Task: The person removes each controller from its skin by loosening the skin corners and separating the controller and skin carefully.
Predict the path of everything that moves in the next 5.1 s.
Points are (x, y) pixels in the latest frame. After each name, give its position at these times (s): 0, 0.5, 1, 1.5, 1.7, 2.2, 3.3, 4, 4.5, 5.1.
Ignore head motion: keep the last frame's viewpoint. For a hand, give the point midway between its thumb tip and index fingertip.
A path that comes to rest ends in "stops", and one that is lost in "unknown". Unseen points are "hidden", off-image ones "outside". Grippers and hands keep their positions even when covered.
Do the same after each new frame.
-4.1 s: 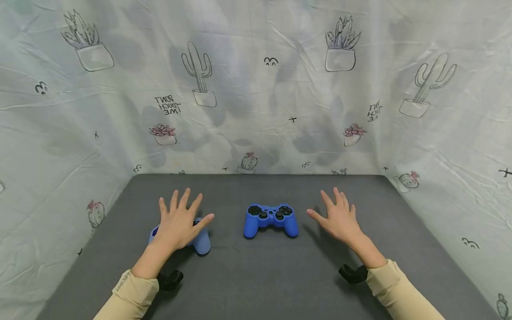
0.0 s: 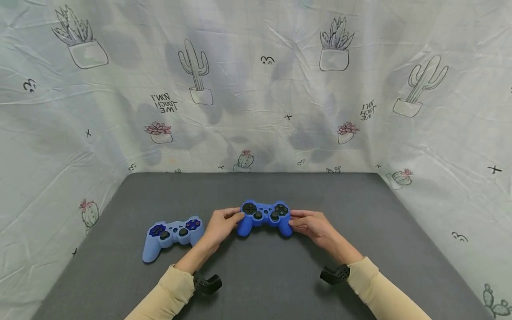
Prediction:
black game controller in dark blue silicone skin: (265, 215) (262, 217) (260, 228) (260, 234) (260, 234) (260, 238) (260, 243) (259, 249) stops
left hand: (240, 214) (235, 217) (233, 227) (234, 232) (233, 233) (235, 235) (252, 244) (253, 252) stops
right hand: (288, 219) (283, 220) (284, 231) (282, 237) (282, 238) (282, 243) (280, 249) (272, 246) (265, 252) (264, 249)

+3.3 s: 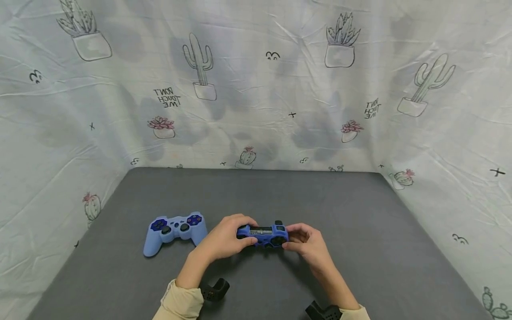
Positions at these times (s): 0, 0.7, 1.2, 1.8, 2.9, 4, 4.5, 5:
right hand: (282, 240) (275, 237) (268, 243) (267, 240) (267, 235) (270, 228) (282, 225) (284, 227)

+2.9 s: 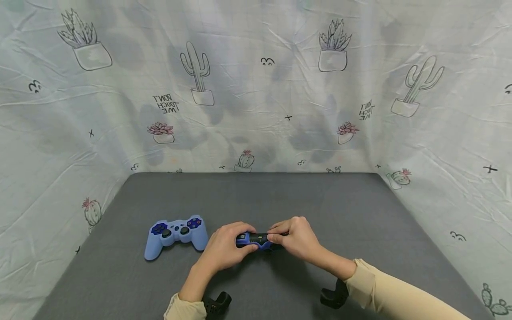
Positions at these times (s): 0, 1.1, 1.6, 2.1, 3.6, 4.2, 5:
right hand: (265, 236) (267, 229) (280, 226) (282, 227) (286, 239) (291, 239) (296, 237)

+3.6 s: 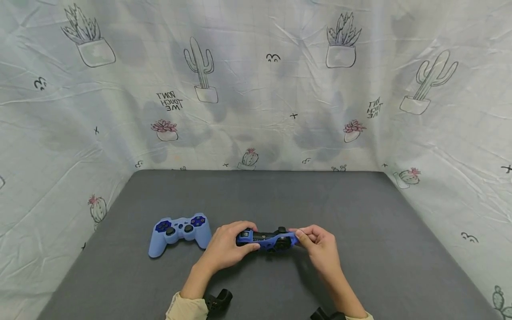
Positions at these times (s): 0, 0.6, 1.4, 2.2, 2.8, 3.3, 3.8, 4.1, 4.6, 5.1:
left hand: (257, 240) (257, 241) (258, 237) (258, 237) (258, 238) (256, 229) (259, 231) (259, 233) (257, 232) (257, 228)
right hand: (293, 235) (298, 234) (304, 232) (293, 236) (289, 238) (286, 232) (275, 228) (272, 231) stops

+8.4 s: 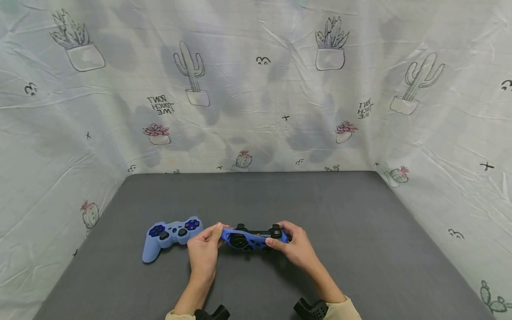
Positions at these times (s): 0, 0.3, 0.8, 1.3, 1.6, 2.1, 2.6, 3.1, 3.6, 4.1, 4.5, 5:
left hand: (220, 226) (219, 227) (216, 228) (214, 231) (213, 231) (224, 230) (229, 233) stops
right hand: (266, 238) (267, 237) (266, 237) (266, 239) (266, 237) (266, 234) (265, 234) (267, 232) (266, 234) (266, 233) (271, 230) (275, 231)

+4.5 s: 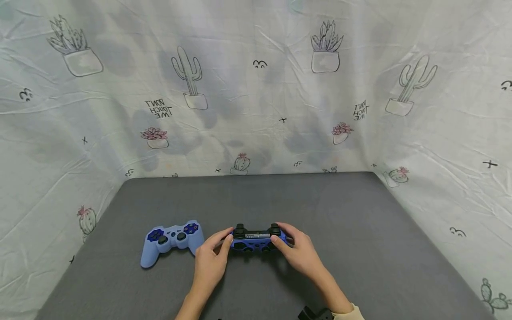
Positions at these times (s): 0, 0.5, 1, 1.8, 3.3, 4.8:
left hand: (229, 234) (229, 234) (230, 233) (233, 232) (236, 224) (236, 231)
right hand: (270, 232) (274, 233) (276, 233) (275, 230) (274, 219) (278, 234)

